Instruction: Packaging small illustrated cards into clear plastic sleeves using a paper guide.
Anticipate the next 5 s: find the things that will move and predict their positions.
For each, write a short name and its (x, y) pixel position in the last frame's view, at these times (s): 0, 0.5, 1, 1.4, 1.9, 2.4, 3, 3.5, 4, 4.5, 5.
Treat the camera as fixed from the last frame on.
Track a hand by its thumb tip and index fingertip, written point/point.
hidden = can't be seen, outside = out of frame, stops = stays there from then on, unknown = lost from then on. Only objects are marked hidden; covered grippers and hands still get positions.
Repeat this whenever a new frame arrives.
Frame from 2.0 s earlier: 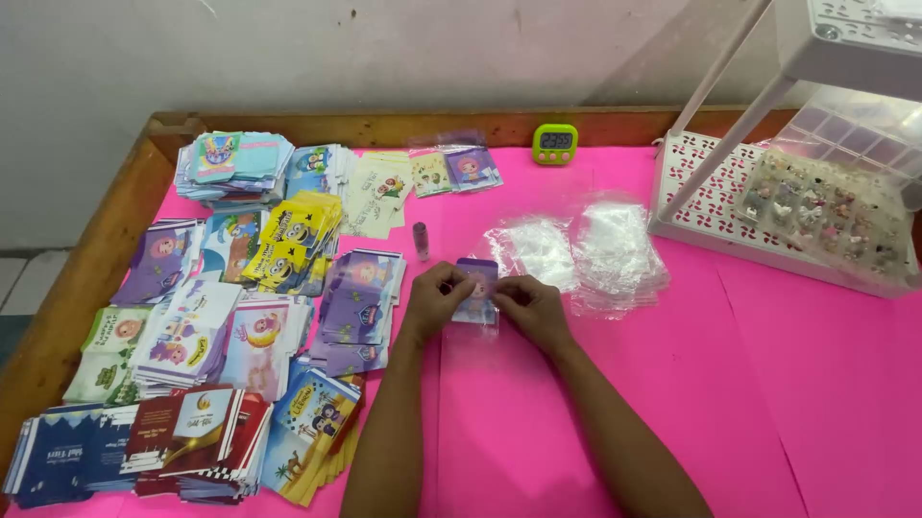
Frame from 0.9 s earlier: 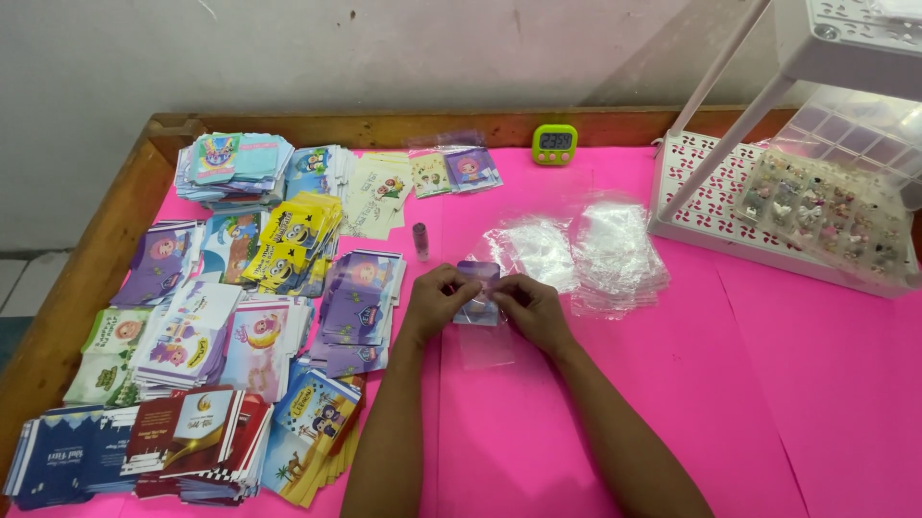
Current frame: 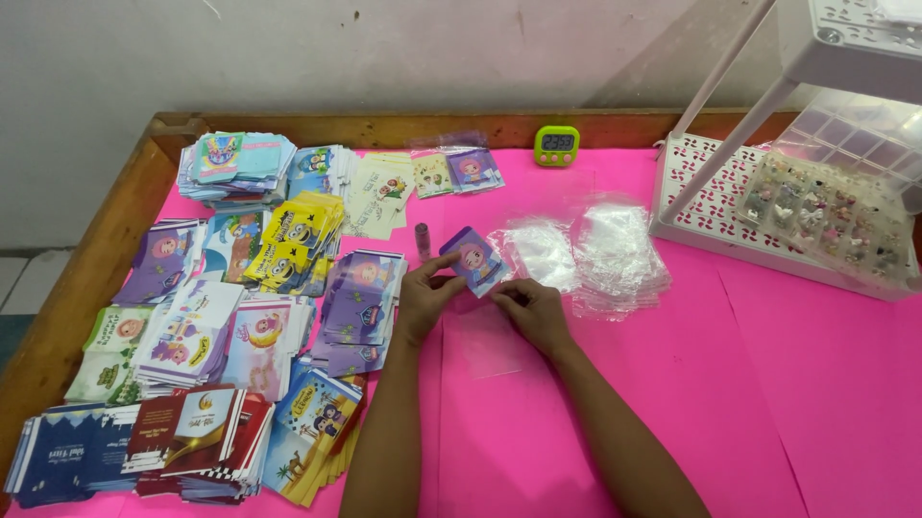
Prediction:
folded purple card with cartoon girl: (475, 260) (473, 262) (471, 270) (468, 266) (464, 267) (469, 278) (464, 276) (465, 281) (466, 286) (474, 287) (473, 279)
single clear plastic sleeve: (488, 335) (493, 331) (496, 336) (496, 332) (505, 331) (504, 333) (505, 331) (502, 332) (504, 331) (506, 332) (503, 324)
left hand: (465, 282)/(459, 255) (460, 284)/(458, 256) (465, 276)/(470, 263) (474, 287)/(465, 257) (469, 287)/(459, 262) (469, 285)/(468, 272) (461, 286)/(461, 257) (461, 293)/(465, 266) (462, 285)/(464, 249) stops

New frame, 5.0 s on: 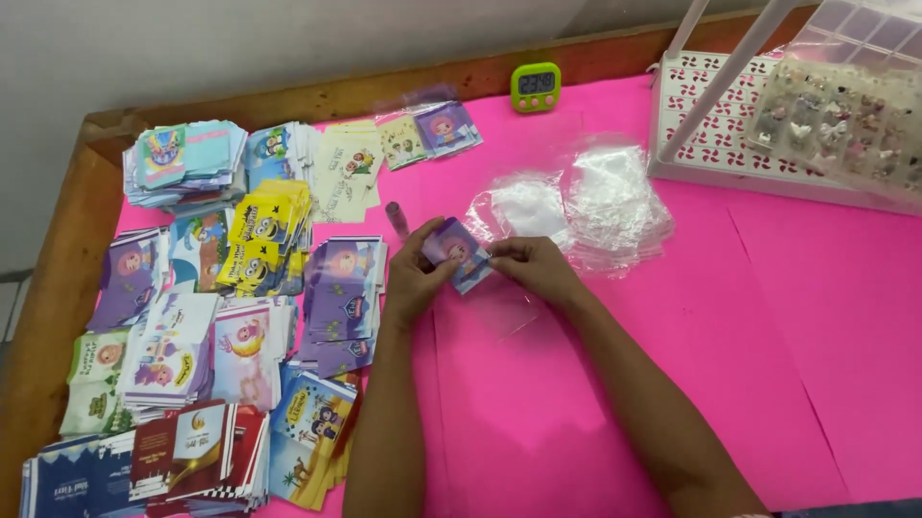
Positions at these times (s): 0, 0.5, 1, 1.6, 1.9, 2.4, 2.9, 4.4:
folded purple card with cartoon girl: (458, 255) (466, 257) (475, 264) (479, 269) (478, 279) (480, 285) (467, 301) (467, 300)
single clear plastic sleeve: (498, 296) (492, 304) (489, 297) (486, 292) (481, 292) (482, 292) (467, 306) (467, 306)
left hand: (459, 265)/(444, 217) (465, 260)/(458, 219) (454, 250)/(461, 225) (456, 253)/(459, 231) (459, 251)/(466, 241) (464, 256)/(466, 251) (455, 266)/(458, 263) (455, 266)/(458, 263)
right hand: (493, 266)/(484, 253) (492, 272)/(487, 260) (496, 271)/(492, 259) (496, 271)/(491, 242) (496, 277)/(487, 240) (508, 242)/(500, 235) (462, 258)/(481, 215) (578, 215)/(594, 168)

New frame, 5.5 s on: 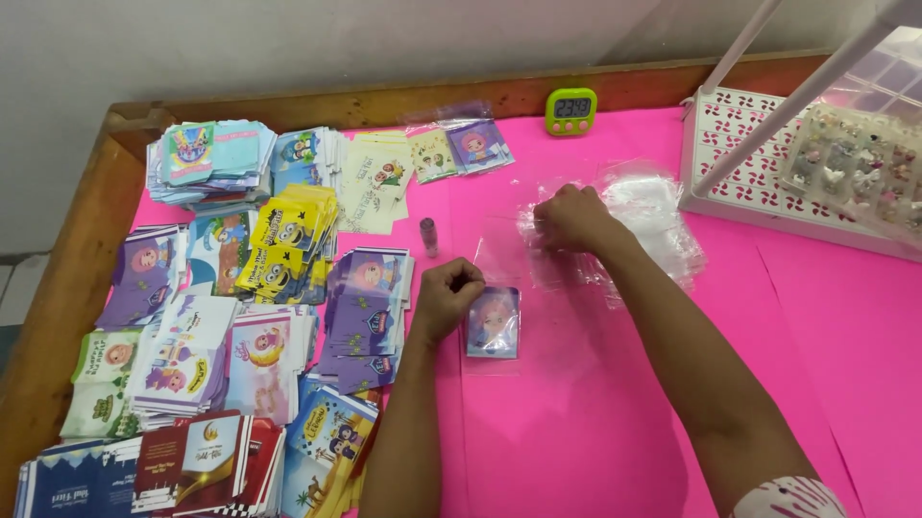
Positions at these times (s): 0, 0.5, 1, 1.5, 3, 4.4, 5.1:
folded purple card with cartoon girl: (493, 321) (494, 321) (497, 321) (494, 320) (502, 316) (509, 321) (534, 325)
single clear plastic sleeve: (493, 327) (494, 327) (496, 326) (494, 326) (502, 320) (509, 321) (533, 320)
small pile of clear plastic sleeves: (555, 245) (549, 246) (549, 246) (549, 246) (583, 228) stops
handful of clear plastic sleeves: (562, 237) (622, 219) (656, 246) (646, 236) stops
left hand: (485, 284)/(487, 283) (486, 285)/(487, 282) (482, 284)/(485, 286) (485, 284)/(487, 282) (489, 281)/(492, 279) (502, 278)/(500, 279) (520, 302)/(516, 289)
right hand: (547, 247)/(544, 229) (605, 214)/(595, 193) (662, 234)/(657, 232) (623, 213)/(625, 158) (538, 280)/(549, 247) (520, 291)/(517, 282) (532, 272)/(532, 268)

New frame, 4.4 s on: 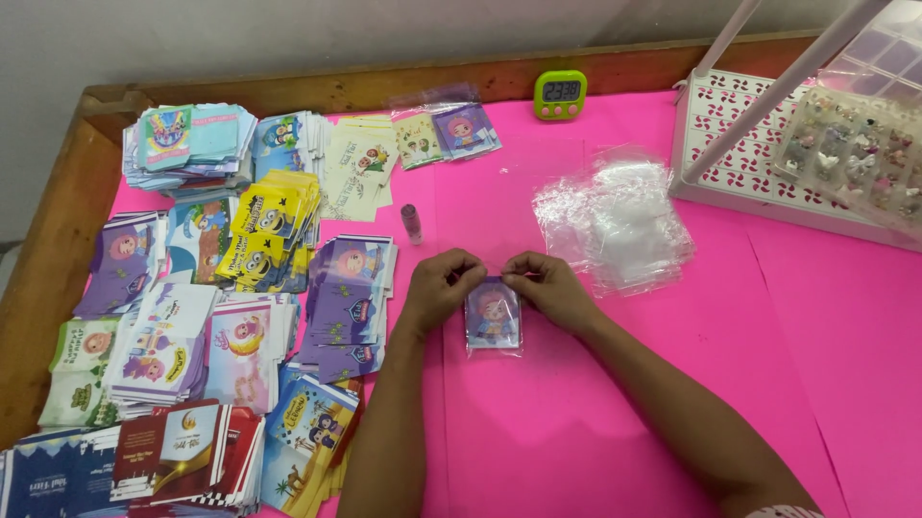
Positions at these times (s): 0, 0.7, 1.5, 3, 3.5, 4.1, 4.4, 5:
folded purple card with cartoon girl: (493, 312) (517, 316) (511, 306) (470, 190) (471, 141) (462, 127) stops
single clear plastic sleeve: (493, 312) (516, 312) (509, 298) (470, 187) (469, 135) (461, 121) stops
left hand: (485, 269)/(483, 270) (502, 293)/(499, 280) (494, 280)/(490, 253) (466, 252)/(469, 235) stops
right hand: (504, 283)/(501, 273) (517, 263)/(517, 258) (518, 275)/(522, 242) (500, 199)/(489, 196) (499, 154)/(490, 159) (451, 158)/(469, 132) (452, 163)/(475, 123) (462, 177)/(487, 128)

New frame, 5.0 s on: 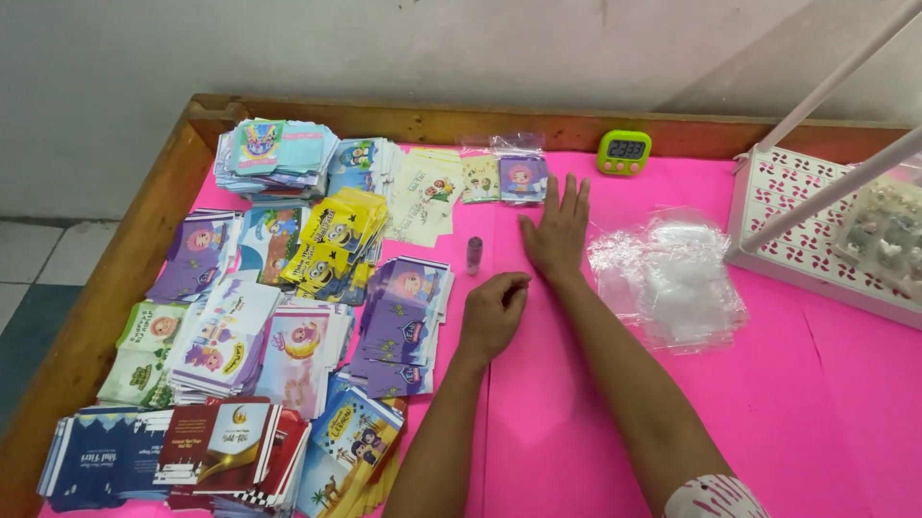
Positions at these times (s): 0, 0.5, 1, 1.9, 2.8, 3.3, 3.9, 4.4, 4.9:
unfolded purple card with white back: (399, 309) (399, 309) (398, 306) (420, 310) (528, 336) (550, 330) stops
small glue stick: (474, 255) (474, 255) (474, 255) (474, 255) (474, 255) (474, 255) (478, 261) (495, 263) (488, 271)
left hand: (523, 291)/(530, 278) (528, 321)/(540, 319) (444, 305)/(430, 291) (449, 299)/(452, 294) (467, 296)/(452, 287) (489, 274)/(445, 243) (488, 269)/(476, 257) (498, 275)/(489, 261) (490, 279)/(483, 257)
right hand: (521, 217)/(553, 175) (531, 293)/(534, 270) (514, 363)/(529, 315) (518, 358)/(528, 315) (537, 337)/(545, 305) (552, 332)/(537, 310) (506, 351)/(512, 311) (502, 358)/(507, 317) (504, 356)/(507, 317)

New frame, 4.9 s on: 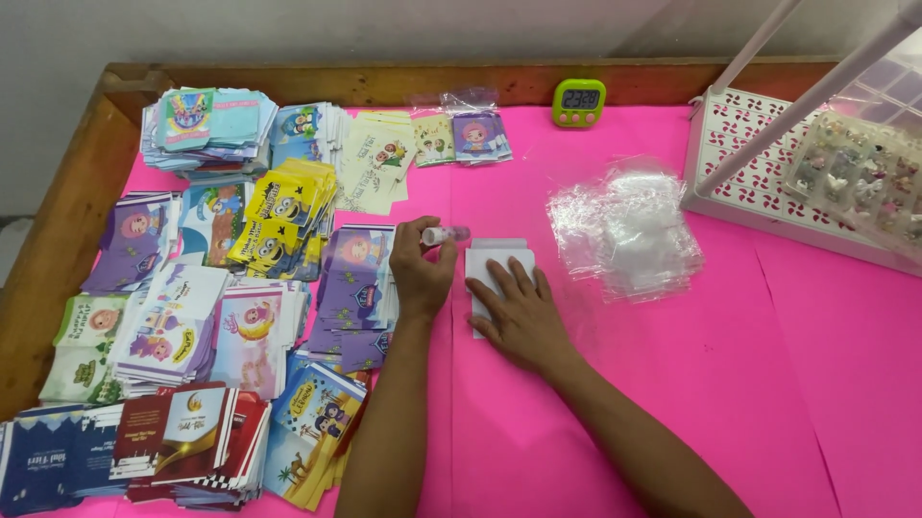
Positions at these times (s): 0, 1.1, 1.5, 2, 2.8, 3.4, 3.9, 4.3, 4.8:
small glue stick: (445, 235) (472, 231) (479, 233) (480, 235) (480, 236) (481, 238) (482, 240) (482, 245) (478, 250)
left hand: (447, 243)/(438, 220) (480, 241)/(469, 208) (484, 243)/(484, 213) (485, 242)/(485, 216) (482, 244)/(485, 217) (480, 247)/(487, 221) (481, 246)/(486, 219) (484, 252)/(489, 224) (483, 259)/(489, 231)
right hand: (467, 319)/(469, 280) (475, 308)/(477, 279) (476, 308)/(479, 276) (475, 308)/(484, 276) (476, 308)/(495, 269) stops

